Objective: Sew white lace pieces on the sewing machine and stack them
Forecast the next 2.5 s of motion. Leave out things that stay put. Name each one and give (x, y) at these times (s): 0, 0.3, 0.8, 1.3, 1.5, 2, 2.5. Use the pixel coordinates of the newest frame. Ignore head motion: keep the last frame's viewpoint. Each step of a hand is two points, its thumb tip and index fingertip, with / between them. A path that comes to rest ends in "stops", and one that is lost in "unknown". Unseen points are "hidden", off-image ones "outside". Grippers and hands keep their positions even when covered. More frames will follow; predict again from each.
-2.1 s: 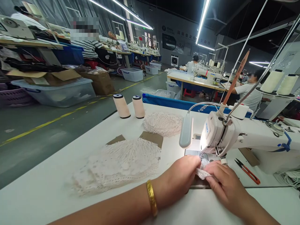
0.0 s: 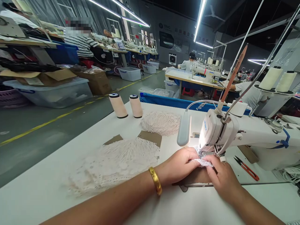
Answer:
white lace piece: (202, 160) (202, 159) (200, 158) (200, 154) (198, 152) (197, 146) (197, 145)
left hand: (203, 159)/(199, 171) (201, 172)/(198, 179) (194, 173)/(190, 182) (194, 172)/(196, 180) (197, 168)/(199, 174) (197, 159)/(195, 167) (196, 159)/(195, 165)
right hand: (209, 165)/(202, 164) (210, 172)/(203, 179) (211, 176)/(204, 181) (213, 173)/(201, 172) (213, 172)/(201, 169) (210, 167)/(201, 158) (210, 167)/(201, 157)

